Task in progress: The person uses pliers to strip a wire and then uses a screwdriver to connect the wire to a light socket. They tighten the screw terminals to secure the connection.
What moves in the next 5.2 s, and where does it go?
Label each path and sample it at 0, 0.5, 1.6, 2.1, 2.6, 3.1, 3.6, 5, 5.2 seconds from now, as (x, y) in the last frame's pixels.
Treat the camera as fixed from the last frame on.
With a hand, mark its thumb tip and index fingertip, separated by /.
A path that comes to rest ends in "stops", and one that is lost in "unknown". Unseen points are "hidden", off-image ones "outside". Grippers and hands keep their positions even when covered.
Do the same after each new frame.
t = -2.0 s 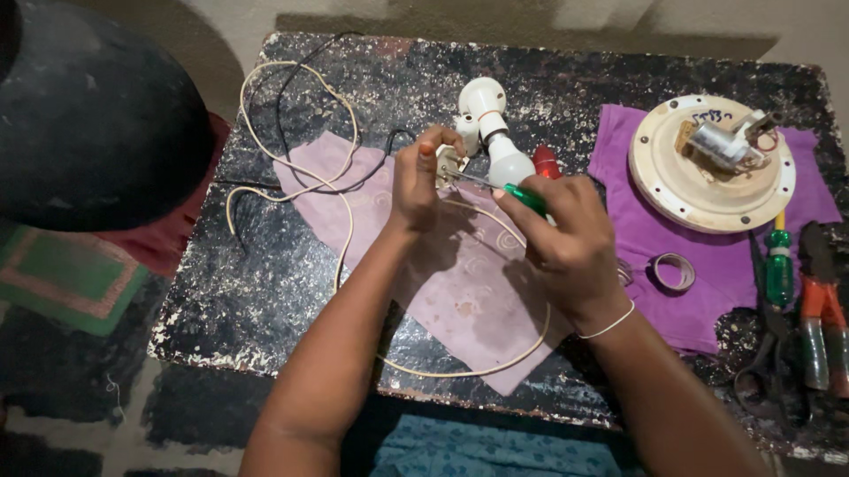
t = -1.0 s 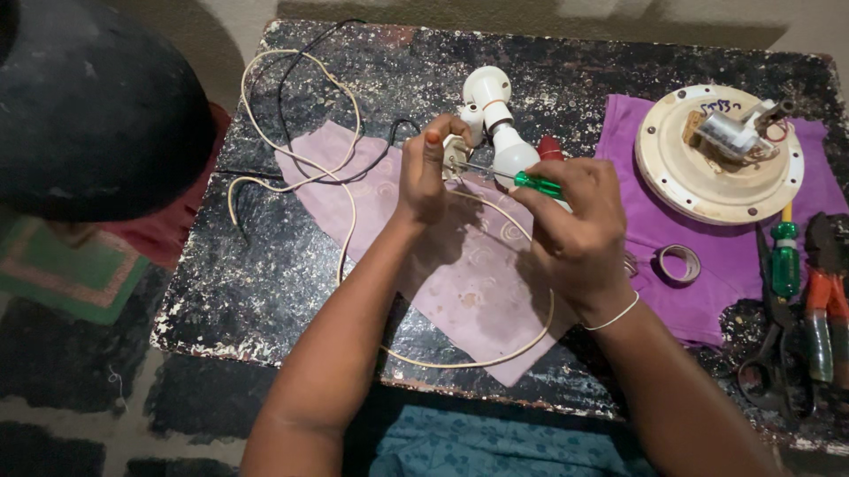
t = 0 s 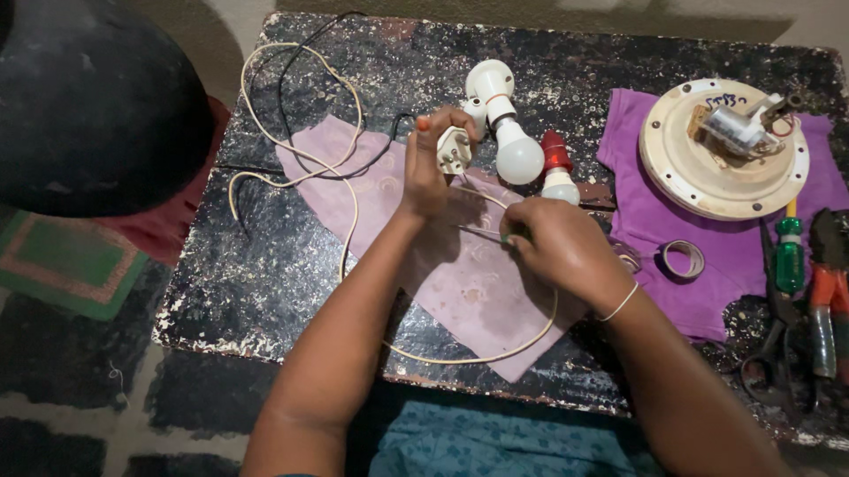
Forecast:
small green-handled screwdriver: (509, 240) (512, 244) (512, 244) (503, 239) (559, 168) (540, 176) (532, 188) (530, 167) (534, 164)
white plug cover: (448, 148) (486, 162) (489, 158) (444, 142) (455, 147) (464, 151) (458, 153) (456, 146) (457, 144)
white plug base with pins: (454, 152) (491, 166) (496, 161) (445, 140) (462, 149) (469, 154) (462, 155) stops
left hand: (417, 123)/(470, 140) (469, 147)/(501, 154) (476, 136)/(501, 147) (416, 110)/(463, 113) (442, 118)/(471, 127) (455, 128)/(480, 138) (447, 127)/(471, 132) (448, 125)/(466, 125) (448, 124)/(466, 126)
right hand: (514, 240)/(509, 229) (513, 197)/(518, 181) (516, 201)/(525, 186) (514, 250)/(515, 235) (580, 162)/(582, 160) (549, 180)/(561, 170) (538, 191)/(549, 181) (542, 181)/(546, 154) (546, 173)/(559, 152)

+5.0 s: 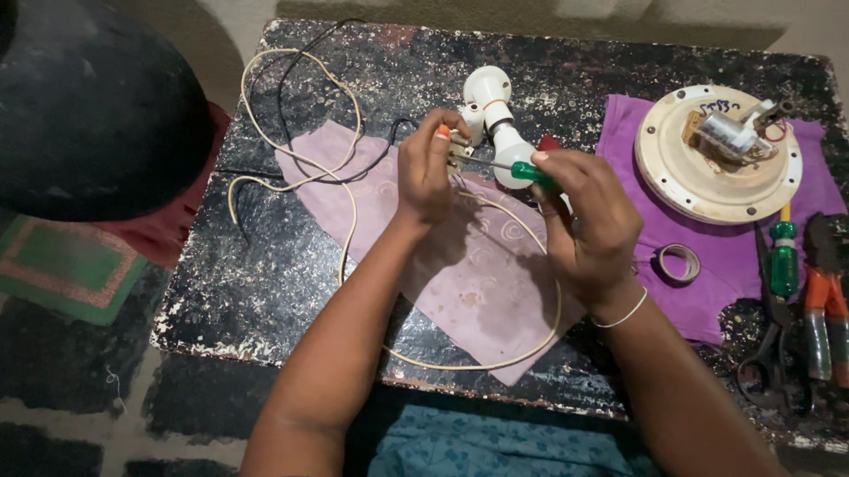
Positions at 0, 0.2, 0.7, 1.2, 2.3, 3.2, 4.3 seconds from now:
right hand: (537, 185)/(541, 158) (541, 176)/(554, 157) (529, 187)/(539, 166) (532, 190)/(529, 176) (546, 184)/(538, 160) (540, 175)/(551, 170) (529, 181)/(544, 175)

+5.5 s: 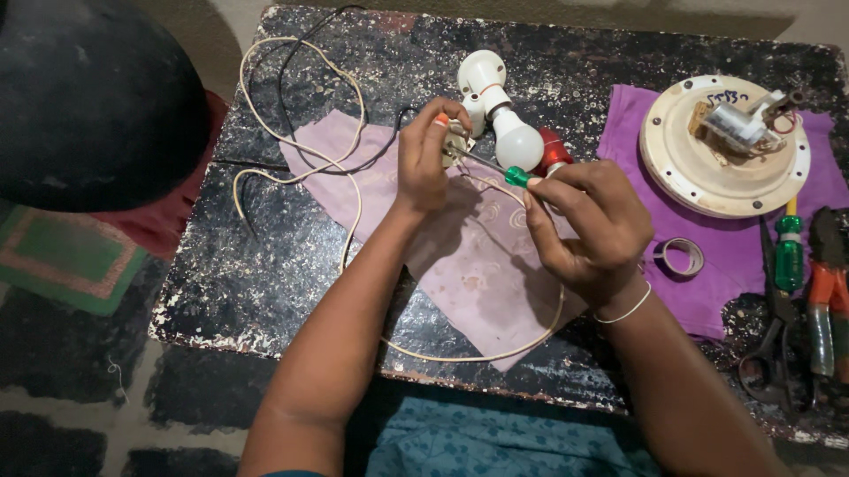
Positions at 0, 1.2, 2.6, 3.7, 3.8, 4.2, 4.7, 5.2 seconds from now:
right hand: (531, 195)/(538, 183) (537, 182)/(549, 159) (542, 194)/(537, 176) (543, 193)/(539, 174) (546, 190)/(540, 171) (544, 184)/(542, 163) (548, 188)/(547, 167) (548, 194)/(546, 183)

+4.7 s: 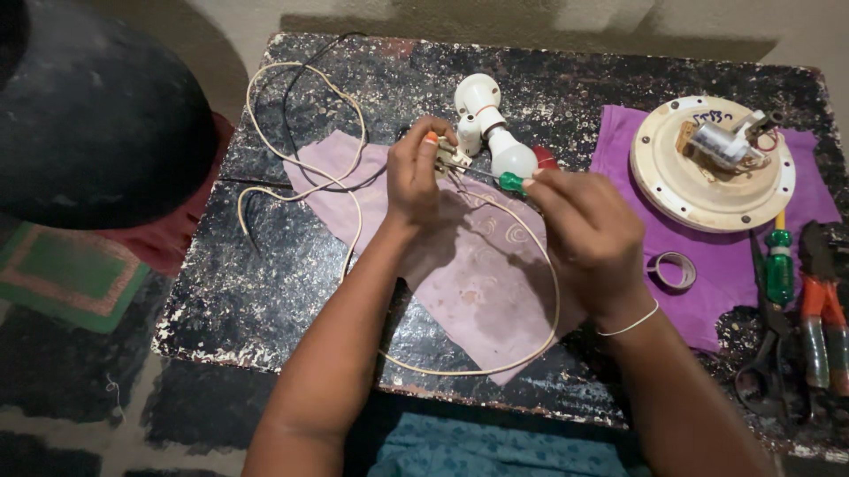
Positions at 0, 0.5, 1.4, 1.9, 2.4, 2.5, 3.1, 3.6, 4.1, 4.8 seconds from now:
small green-handled screwdriver: (512, 183) (514, 187) (492, 240) stops
white plug cover: (442, 154) (443, 153) (458, 159) (498, 175) (473, 168) (456, 159) (425, 149) (422, 142) (424, 143) (428, 136)
white plug base with pins: (446, 158) (447, 157) (465, 161) (507, 175) (486, 200) (458, 206) stops
left hand: (432, 135)/(450, 140) (433, 136)/(451, 140) (452, 146)/(481, 134) (492, 170)/(516, 162) (464, 149)/(488, 150) (449, 137)/(475, 144) (400, 127)/(440, 126) (402, 124)/(434, 93) (400, 123)/(433, 96) (403, 124)/(435, 109)
right hand: (535, 201)/(533, 181) (534, 206)/(532, 196) (503, 213)/(502, 195) (507, 199)/(513, 183) (512, 194)/(520, 186) (508, 197)/(515, 189) (489, 231)/(497, 226) (496, 210)/(496, 196) stops

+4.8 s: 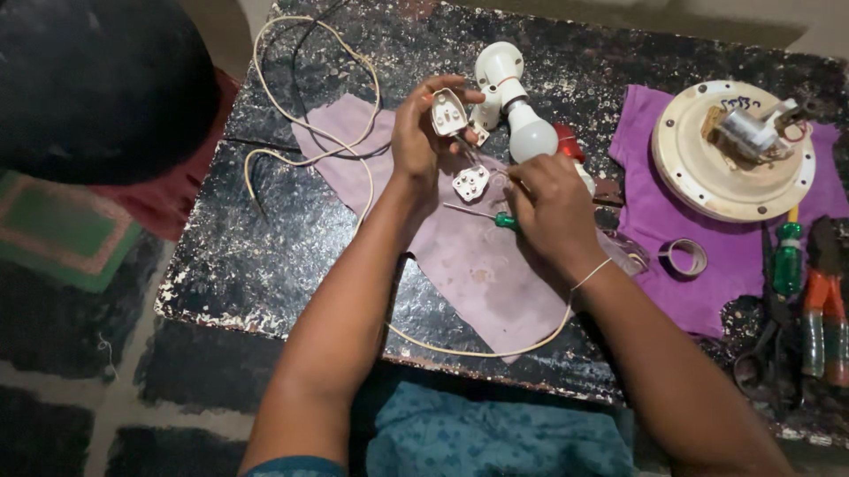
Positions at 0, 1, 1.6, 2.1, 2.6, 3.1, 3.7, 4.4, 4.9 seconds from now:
white plug cover: (448, 113) (457, 131) (475, 169) (462, 146) (481, 117) (502, 130) (505, 133) (497, 132) (475, 113)
left hand: (424, 98)/(457, 85) (449, 106)/(474, 101) (505, 134)/(510, 146) (462, 104)/(487, 106) (479, 114)/(475, 79) (484, 115)/(506, 95) (497, 137)/(510, 95) (487, 128)/(503, 92) (467, 110)/(480, 72)
right hand: (512, 191)/(513, 180) (526, 170)/(522, 167) (523, 172)/(521, 164) (521, 172)/(519, 159) (518, 171)/(520, 167) (534, 164)/(538, 158) (534, 165)/(537, 159) (526, 168)/(525, 155) (529, 162)/(529, 153)

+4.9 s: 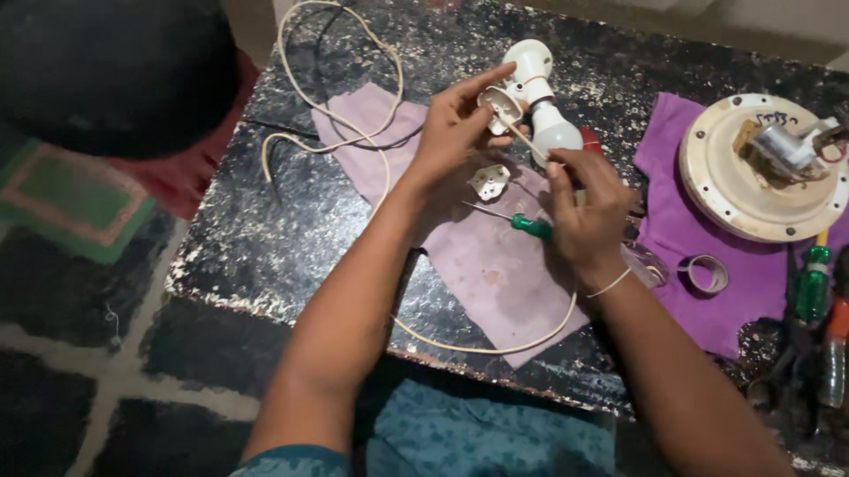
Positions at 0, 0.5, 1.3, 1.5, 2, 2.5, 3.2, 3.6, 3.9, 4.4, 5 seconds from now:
white plug cover: (500, 109) (376, 62) (447, 92) (457, 99) (451, 95) (453, 94) (477, 113) (481, 166) (482, 188) (491, 144) (520, 139)
long white wire: (383, 197) (382, 211) (388, 259) (387, 260) (389, 265) (393, 263) (396, 264) (393, 294) (391, 300) (394, 277) (400, 270)
thin black wire: (321, 80) (321, 80) (316, 65) (314, 64) (324, 69) (336, 89) (354, 90) (356, 108) (361, 126) (386, 135) (388, 135)
left hand: (492, 105)/(509, 65) (372, 68)/(363, 5) (437, 94)/(456, 37) (445, 103)/(468, 47) (439, 98)/(461, 48) (444, 94)/(458, 50) (470, 121)/(495, 73) (474, 165)/(521, 133) (477, 188)/(524, 163) (484, 138)/(511, 107) (513, 131)/(539, 96)
right hand: (555, 165)/(556, 156) (583, 180)/(578, 176) (514, 183)/(499, 161) (514, 185)/(504, 165) (521, 193)/(516, 167) (531, 197)/(533, 174) (600, 155)/(586, 151) (602, 152)/(597, 143) (597, 151)/(588, 148) (559, 168)/(553, 157) (540, 173)/(540, 171)

